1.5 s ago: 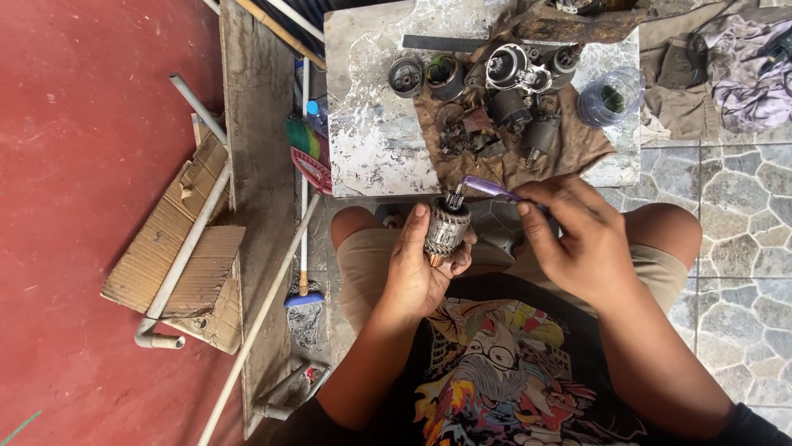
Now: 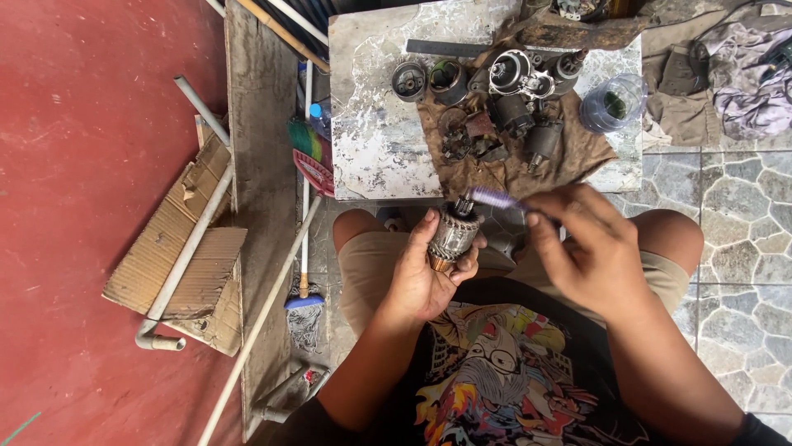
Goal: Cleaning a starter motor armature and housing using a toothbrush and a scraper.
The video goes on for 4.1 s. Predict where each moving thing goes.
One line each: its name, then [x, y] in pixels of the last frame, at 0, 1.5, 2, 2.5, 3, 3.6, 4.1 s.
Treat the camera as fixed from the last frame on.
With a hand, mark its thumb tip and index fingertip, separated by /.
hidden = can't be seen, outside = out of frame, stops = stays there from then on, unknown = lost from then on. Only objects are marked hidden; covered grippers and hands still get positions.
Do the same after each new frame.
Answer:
purple toothbrush: [544, 213] [536, 217] [557, 198] [544, 205] [550, 217] [548, 243] [536, 234]
left hand: [431, 213]/[471, 219] [430, 226]/[471, 216] [428, 219]/[490, 222] [430, 218]/[490, 221] [464, 241]/[455, 210] [469, 249]/[433, 214] [461, 239]/[432, 214]
right hand: [535, 216]/[527, 208] [519, 222]/[518, 216] [535, 195]/[534, 186] [523, 206]/[518, 197] [525, 218]/[528, 205] [527, 247]/[528, 231] [522, 232]/[515, 226]

